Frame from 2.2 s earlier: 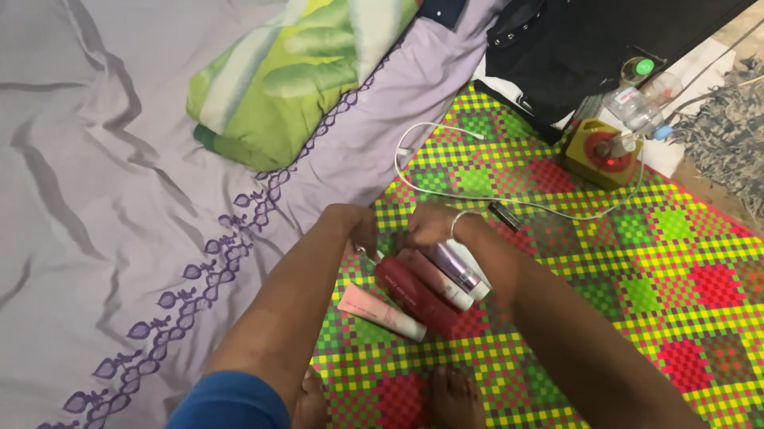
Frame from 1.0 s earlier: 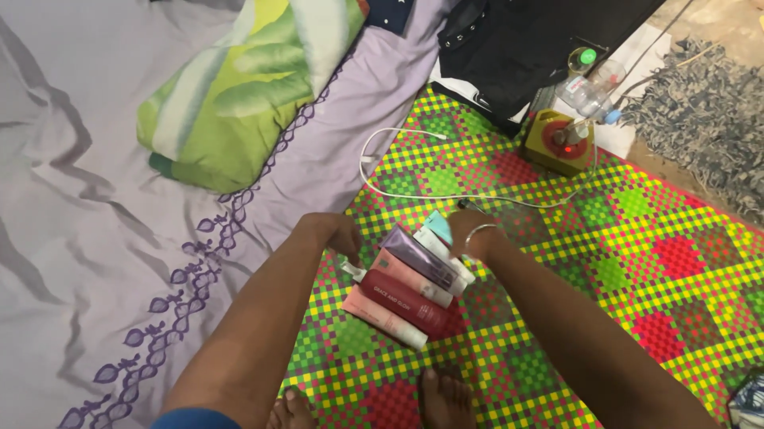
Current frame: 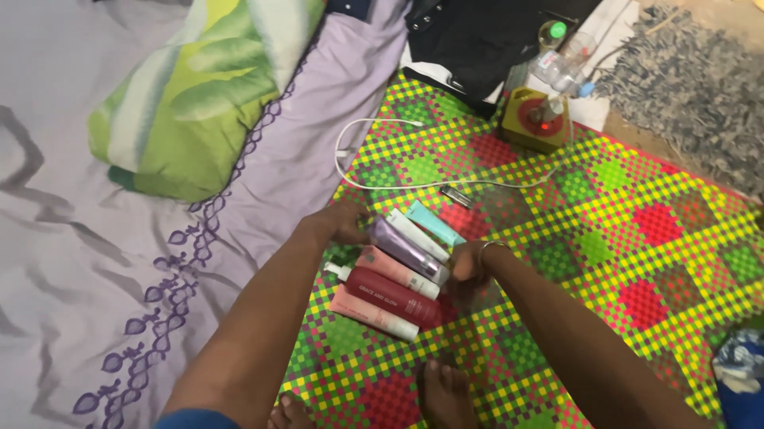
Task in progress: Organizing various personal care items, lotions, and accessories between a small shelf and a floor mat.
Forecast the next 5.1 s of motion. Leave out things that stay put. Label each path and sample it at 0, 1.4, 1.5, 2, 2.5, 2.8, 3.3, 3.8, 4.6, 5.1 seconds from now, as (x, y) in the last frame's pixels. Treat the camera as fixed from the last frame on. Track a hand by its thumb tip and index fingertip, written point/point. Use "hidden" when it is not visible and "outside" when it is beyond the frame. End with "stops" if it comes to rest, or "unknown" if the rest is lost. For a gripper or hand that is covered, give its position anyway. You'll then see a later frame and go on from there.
shiny purple tube: (408, 250) (403, 256) (402, 257) (409, 262) (418, 270) stops
slim white tube: (418, 236) (418, 236) (418, 236) (418, 236) (418, 236) (418, 236) (414, 241) (410, 245) (416, 252) (415, 250)
teal tube: (434, 225) (434, 225) (434, 225) (434, 225) (434, 225) (437, 229) (418, 222) (414, 229) (423, 238) (419, 235)
small black cosmetic stick: (455, 197) (455, 197) (455, 197) (455, 197) (455, 197) (455, 197) (455, 197) (455, 197) (455, 197) (430, 208)
left hand: (369, 245)/(370, 219) (365, 251)/(352, 240) (365, 246)/(355, 235) (367, 243)/(361, 222) (376, 227)/(379, 208) (380, 228)/(385, 207) (387, 240)/(406, 194) (383, 246)/(408, 202) (405, 251)/(416, 214) (403, 247)/(408, 212)
right hand: (449, 294)/(455, 292) (463, 280)/(457, 271) (470, 276)/(459, 268) (439, 289)/(446, 295) (471, 259)/(480, 260) (462, 244)/(465, 249) (433, 230)/(433, 228) (422, 244)/(430, 236) (469, 226)/(465, 199) (436, 224)/(443, 219)

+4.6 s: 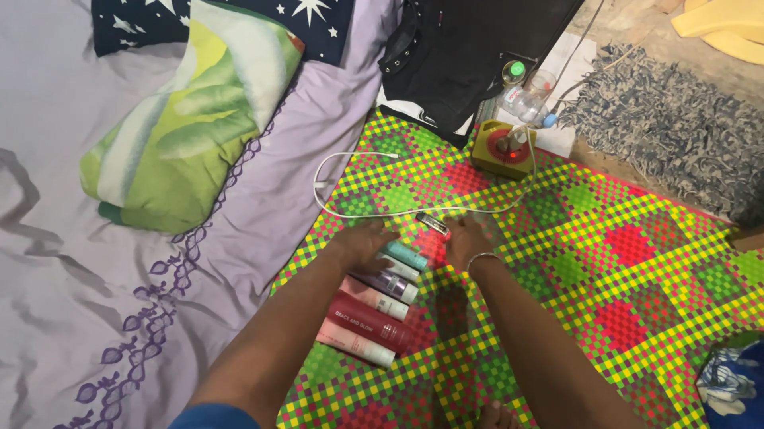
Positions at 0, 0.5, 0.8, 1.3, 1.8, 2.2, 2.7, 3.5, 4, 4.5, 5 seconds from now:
slim white tube: (396, 268) (396, 266) (395, 264) (399, 267) (397, 262) (378, 222) (391, 233) (394, 248) stops
small black cosmetic stick: (432, 224) (409, 226) stops
left hand: (387, 268)/(398, 233) (385, 264)/(390, 231) (380, 253)/(370, 226) (374, 258)/(377, 231) (370, 247)/(374, 241) (350, 219)/(349, 212) (368, 223)/(372, 216) (367, 234)/(371, 232) (365, 237)/(365, 230) (380, 243)/(387, 228) (379, 245)/(389, 229)
right hand: (449, 244)/(445, 218) (416, 241)/(423, 237) (407, 245)/(419, 235) (410, 262)/(416, 256) (421, 259)/(419, 260) (417, 278)/(424, 266) (426, 260)/(432, 253) (416, 265)/(417, 257) (416, 260)/(416, 252) (412, 255)/(417, 251) (415, 251)/(416, 247)

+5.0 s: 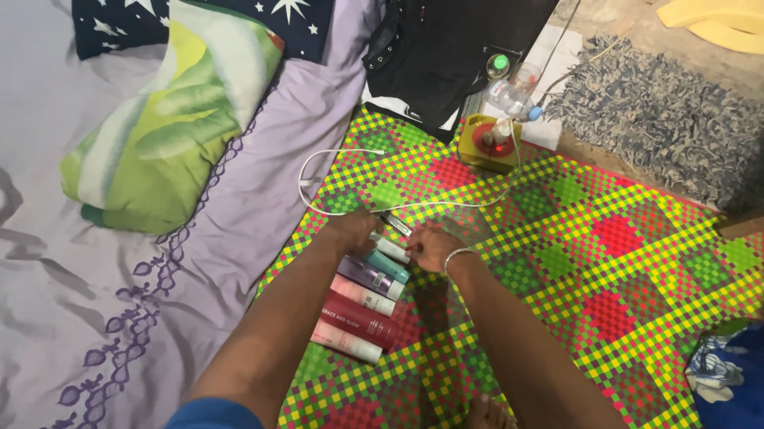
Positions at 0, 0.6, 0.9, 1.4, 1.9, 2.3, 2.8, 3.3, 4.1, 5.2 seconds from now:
peach-pink tube with white cap: (340, 341) (340, 341) (340, 341) (340, 341) (340, 341) (340, 341) (340, 341) (344, 353) (338, 358) hidden
dark red pump bottle: (353, 319) (353, 319) (353, 319) (353, 319) (356, 337) (357, 334) (357, 338) (356, 337) (356, 337) hidden
slim white tube: (388, 248) (381, 246) (381, 249) (379, 266) (385, 262) stops
left hand: (372, 249)/(382, 232) (374, 259)/(385, 246) (373, 261)/(384, 244) (372, 313)/(390, 256) (347, 341)/(394, 267) (345, 339)/(392, 266) (343, 335)/(395, 267) (344, 331)/(394, 260) (361, 320)/(399, 254) (390, 252)/(405, 213)
right hand: (409, 254)/(410, 250) (396, 257)/(393, 251) (399, 258)/(393, 249) (407, 278)/(422, 281) (380, 361)/(399, 376) (385, 365)/(403, 374) (384, 364)/(400, 371) (381, 374)/(394, 390) (400, 348)/(403, 344) (423, 246)/(430, 237)

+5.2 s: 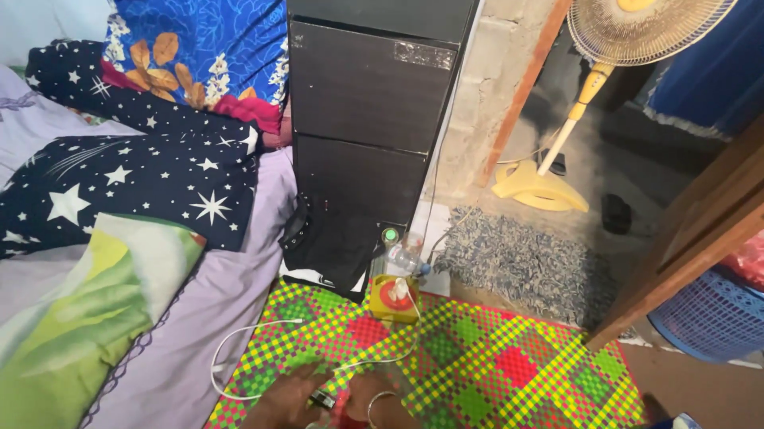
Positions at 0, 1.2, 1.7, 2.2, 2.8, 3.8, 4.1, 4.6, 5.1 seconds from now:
left hand: (321, 418)/(331, 373) (299, 391)/(310, 375) (303, 403)/(310, 380) (295, 409)/(306, 380) (299, 408)/(307, 377) (305, 400)/(307, 371) (304, 397)/(304, 376) stops

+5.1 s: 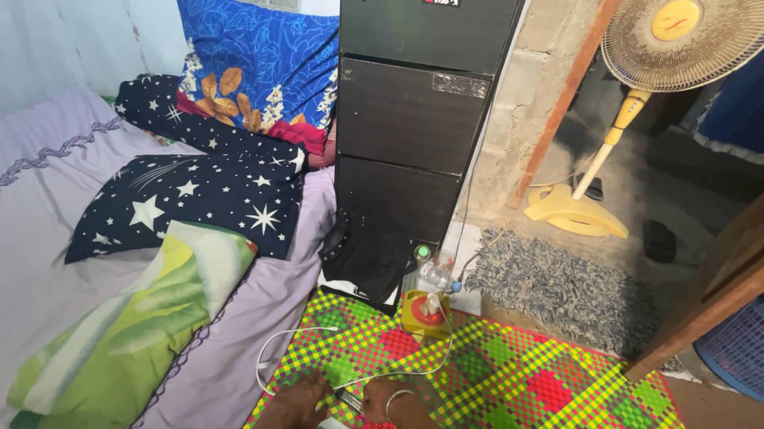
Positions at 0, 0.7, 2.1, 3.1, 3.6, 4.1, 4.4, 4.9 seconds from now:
left hand: (328, 415)/(329, 392) (330, 413)/(330, 392) (327, 419)/(330, 393) (327, 417)/(329, 399) (326, 420)/(327, 404) (326, 421)/(326, 405) (326, 420)/(327, 404) (331, 390)/(325, 390)
right hand: (368, 407)/(371, 405) (369, 407)/(371, 405) (368, 409)/(369, 402) (368, 408)/(369, 405) (367, 409)/(370, 405) (366, 408)/(368, 405) (368, 409)/(370, 408) (365, 390)/(365, 383)

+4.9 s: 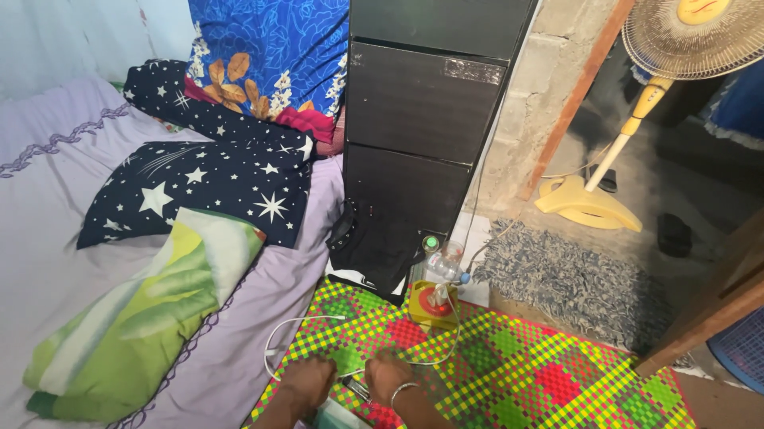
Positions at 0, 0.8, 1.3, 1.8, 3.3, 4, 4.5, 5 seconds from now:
left hand: (335, 380)/(328, 380) (327, 367)/(327, 357) (335, 390)/(332, 379) (330, 399)/(333, 387) (327, 391)/(326, 374) (341, 370)/(340, 363) unknown
right hand: (369, 380)/(369, 373) (373, 354)/(378, 355) (381, 378)/(386, 375) (364, 403)/(373, 395) (371, 401)/(370, 390) (357, 370)/(367, 373) unknown

